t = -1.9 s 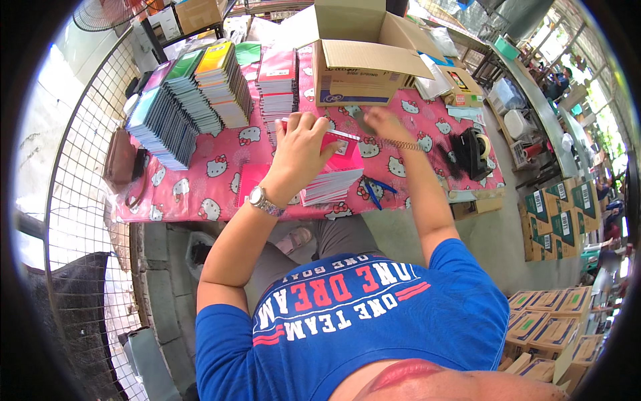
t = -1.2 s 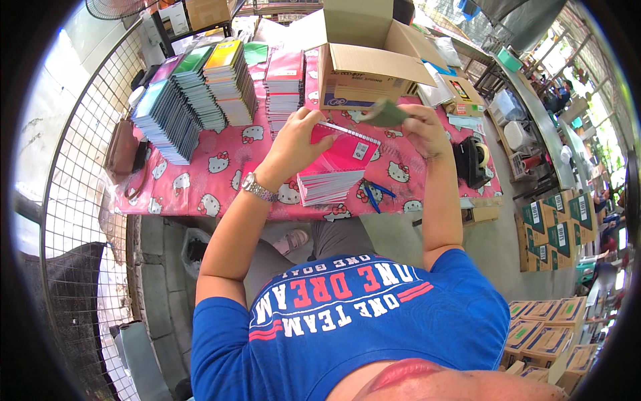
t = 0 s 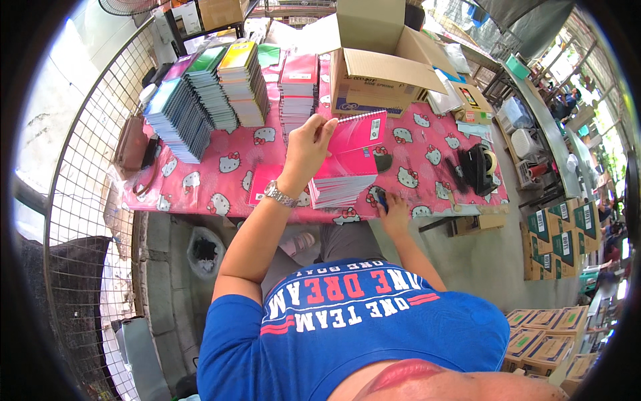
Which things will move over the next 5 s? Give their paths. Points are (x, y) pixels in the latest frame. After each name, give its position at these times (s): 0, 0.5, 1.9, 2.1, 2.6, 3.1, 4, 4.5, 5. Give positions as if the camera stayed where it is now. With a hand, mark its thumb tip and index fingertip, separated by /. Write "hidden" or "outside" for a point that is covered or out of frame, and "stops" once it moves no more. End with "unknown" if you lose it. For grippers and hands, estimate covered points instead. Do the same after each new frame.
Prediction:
blue-handled pliers: (382, 198) (349, 159) (378, 197) stops
dark green rubber pad: (383, 161) (383, 161) (383, 161) (383, 161) (383, 161) (383, 161) (395, 137) (392, 127) (370, 129)
pink notebook: (354, 133) (354, 136) (266, 179) stops
pink notebook: (346, 164) (346, 164) (343, 157) (352, 158) (347, 145) (345, 147) (362, 155) (357, 155) (357, 156)
black spiral coil: (356, 117) (355, 119) (285, 187) hidden hidden hidden hidden hidden hidden
black spiral coil: hidden hidden (412, 138) (398, 153) (395, 151) (389, 157) (395, 156) (386, 151) (371, 145)
left hand: (334, 129)/(329, 125) (331, 134)/(332, 129) (351, 180)/(358, 169) (353, 156)/(358, 149) (361, 146)/(359, 136) (368, 154)/(371, 141) (351, 150)/(350, 131) (342, 143)/(342, 128) (342, 145)/(344, 128)
right hand: (377, 206)/(388, 190) (347, 169)/(355, 137) (407, 146)/(405, 135) (391, 153)/(386, 141) (383, 152)/(380, 137) (388, 136)/(384, 127) (402, 150)/(379, 128) (414, 133)/(376, 118) (378, 141)/(358, 122)

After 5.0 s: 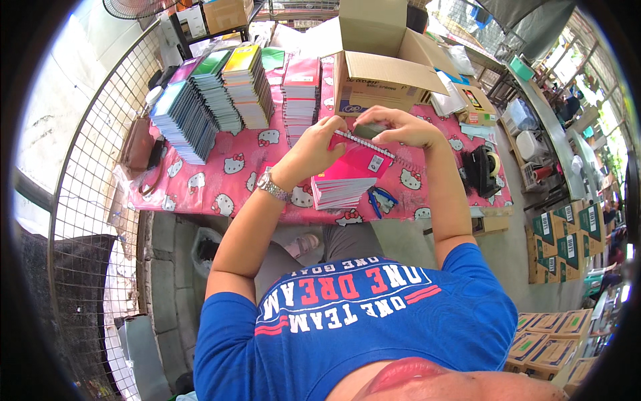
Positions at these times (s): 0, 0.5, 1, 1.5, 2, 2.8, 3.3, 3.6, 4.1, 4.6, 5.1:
blue-handled pliers: (379, 198) (379, 198) (397, 162) (348, 159) (385, 187) (378, 201) stops
dark green rubber pad: (369, 130) (399, 162) (390, 164) stops
pink notebook: (356, 156) (343, 149) (338, 138) (346, 135) (277, 179) (279, 198) stops
stack of pink notebooks: (343, 184) (343, 184) (343, 184) (343, 184) (343, 184) (343, 184) (334, 165) (338, 163) (334, 163) (330, 163) (323, 161)
black spiral coil: (372, 146) (362, 132) (357, 120) (355, 121) (289, 186) hidden hidden hidden hidden hidden hidden
left hand: (343, 147)/(345, 130) (341, 139)/(338, 128) (337, 135)/(330, 129) (331, 138)/(333, 128) (279, 133)/(276, 130) (349, 140)/(348, 137) (348, 143)/(346, 155) (348, 143)/(346, 152) (341, 143)/(342, 146) (339, 142)/(338, 136) (333, 140)/(333, 147)
right hand: (379, 142)/(359, 124) (383, 177)/(394, 160) (392, 171)/(404, 150) (351, 172)/(356, 142) (380, 192)/(388, 174) (428, 150)/(436, 137) (362, 181)/(366, 154) (362, 180)/(366, 152) (367, 176)/(366, 160) (366, 176)/(365, 164) (360, 177)/(363, 170)

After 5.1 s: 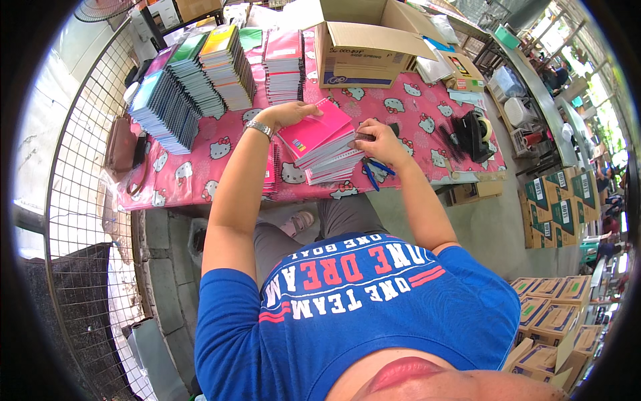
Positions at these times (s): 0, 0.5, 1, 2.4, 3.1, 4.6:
dark green rubber pad: (393, 129) (393, 129) (393, 129) (393, 129) (393, 129) (375, 93)
stack of pink notebooks: (314, 131) (307, 130) (329, 115) (335, 138) stops
pink notebook: hidden hidden (329, 110) (327, 112) (326, 119) (338, 124)
black spiral coil: hidden hidden hidden (385, 116) (381, 120) (370, 116)
left hand: (320, 111)/(320, 119) (309, 110)/(308, 112) (313, 112)/(287, 112) (361, 115)/(341, 104) (360, 124)/(360, 110) (341, 119)/(326, 101)
right hand: (351, 147)/(354, 140) (349, 152)/(349, 130) (357, 117)/(367, 102) (374, 114)/(369, 105) (378, 120)/(371, 99) (373, 104)/(349, 97)

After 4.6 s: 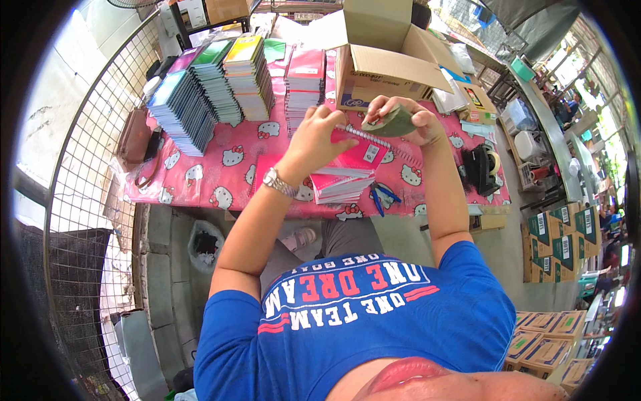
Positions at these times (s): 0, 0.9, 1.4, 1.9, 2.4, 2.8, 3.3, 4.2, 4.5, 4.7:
blue-handled pliers: (382, 195) (375, 196) (359, 156) (376, 186) (382, 193) stops
dark green rubber pad: (391, 122) (394, 160) (394, 160) (394, 160) (394, 160) (394, 160) (394, 160) (394, 160) (385, 155) (382, 123)
pink notebook: (352, 149) (352, 136) (360, 130) (265, 174) (270, 168) stops
pink notebook: hidden hidden hidden (342, 151) (342, 151) (342, 151) (335, 140) (331, 145) (336, 146) (330, 148)
black spiral coil: (383, 143) (356, 119) (365, 115) (283, 176) hidden hidden hidden hidden hidden hidden
black spiral coil: hidden hidden hidden hidden (454, 176) (429, 147) (393, 144) (385, 155) (384, 158) (375, 154)
left hand: (355, 143)/(342, 124) (335, 128)/(335, 124) (342, 138)/(344, 123) (254, 183)/(248, 181) (338, 160)/(338, 149) (346, 155)/(352, 148) (358, 144)/(355, 136) (362, 152)/(361, 139) (354, 146)/(352, 136) (344, 149)/(336, 133)
right hand: (387, 132)/(365, 123) (368, 204)/(381, 183) (362, 171)/(365, 140) (371, 187)/(375, 177) (437, 177)/(444, 170) (423, 152)/(422, 145) (379, 145)/(377, 131) (385, 125)/(375, 125) (380, 151)/(395, 151) (385, 119)/(371, 112)

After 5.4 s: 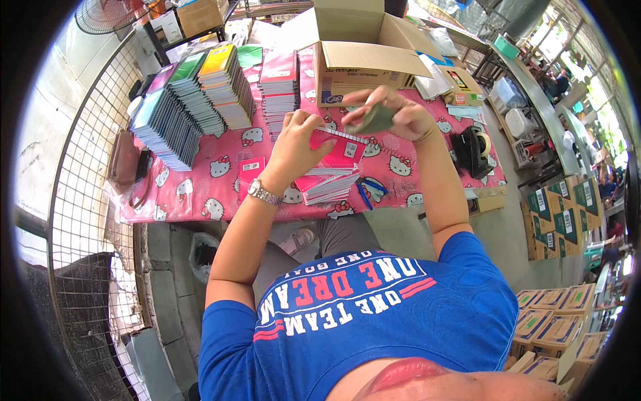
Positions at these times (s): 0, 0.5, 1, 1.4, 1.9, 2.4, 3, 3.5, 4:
blue-handled pliers: (369, 189) (369, 189) (369, 189) (363, 191) (318, 158) (373, 151) (373, 188) stops
dark green rubber pad: (374, 120) (340, 121) (368, 118) (374, 150) stops
pink notebook: (332, 147) (331, 147) (339, 142) (332, 138) (336, 134) (264, 117) (256, 178) stops
pink notebook: hidden hidden hidden hidden hidden (322, 150) (322, 150) (324, 148) (318, 138)
black spiral coil: (366, 141) (346, 133) (353, 125) (336, 122) (337, 122) (266, 115) (277, 181) hidden hidden
black spiral coil: hidden hidden hidden hidden hidden hidden (444, 155) (420, 138) (374, 140)
left hand: (332, 144)/(323, 126) (329, 136)/(319, 122) (332, 132)/(322, 119) (311, 137)/(306, 130) (311, 137)/(308, 130) (259, 118)/(258, 110) (266, 152)/(264, 141) (332, 168)/(338, 160) (340, 140)/(338, 131)
right hand: (397, 122)/(366, 104) (351, 132)/(331, 121) (358, 123)/(358, 112) (362, 202)/(370, 182) (327, 174)/(330, 139) (365, 161)/(373, 136) (434, 162)/(439, 156) (416, 151)/(412, 142) (364, 136)/(357, 127)

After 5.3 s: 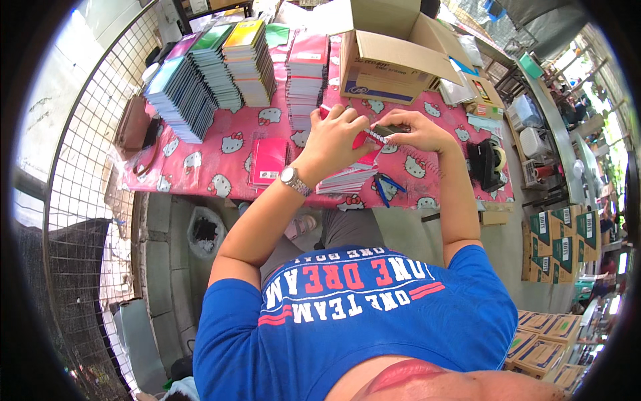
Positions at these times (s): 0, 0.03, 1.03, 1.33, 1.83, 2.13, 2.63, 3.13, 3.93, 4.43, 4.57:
blue-handled pliers: (386, 185) (386, 185) (386, 185) (386, 185) (392, 158) (348, 148) (359, 159) (384, 184) stops
dark green rubber pad: (392, 130) (390, 125) (366, 109) (396, 143) (398, 151) stops
pink notebook: (351, 132) (353, 132) (353, 140) (364, 133) (357, 127) (361, 120) (335, 108) (267, 162) (274, 158) stops
black spiral coil: (405, 151) (406, 150) (365, 129) (371, 117) (360, 110) (362, 110) (336, 102) (283, 166) hidden hidden hidden
black spiral coil: hidden hidden hidden hidden hidden hidden hidden hidden (444, 144) (415, 144) (405, 145)
left hand: (371, 148)/(366, 124) (371, 148)/(365, 124) (354, 134)/(343, 116) (351, 124)/(340, 110) (340, 119)/(334, 110) (334, 125)/(338, 113) (307, 128)/(308, 115) (251, 175)/(243, 167) (349, 167)/(355, 154) (351, 166)/(355, 160) (350, 149)/(356, 143)
right hand: (390, 139)/(375, 127) (398, 134)/(379, 123) (382, 119)/(360, 114) (377, 135)/(384, 125) (382, 175)/(395, 155) (350, 164)/(355, 131) (365, 163)/(360, 139) (421, 158)/(429, 151) (434, 147)/(435, 142) (420, 141)/(419, 134) (403, 144)/(399, 134)

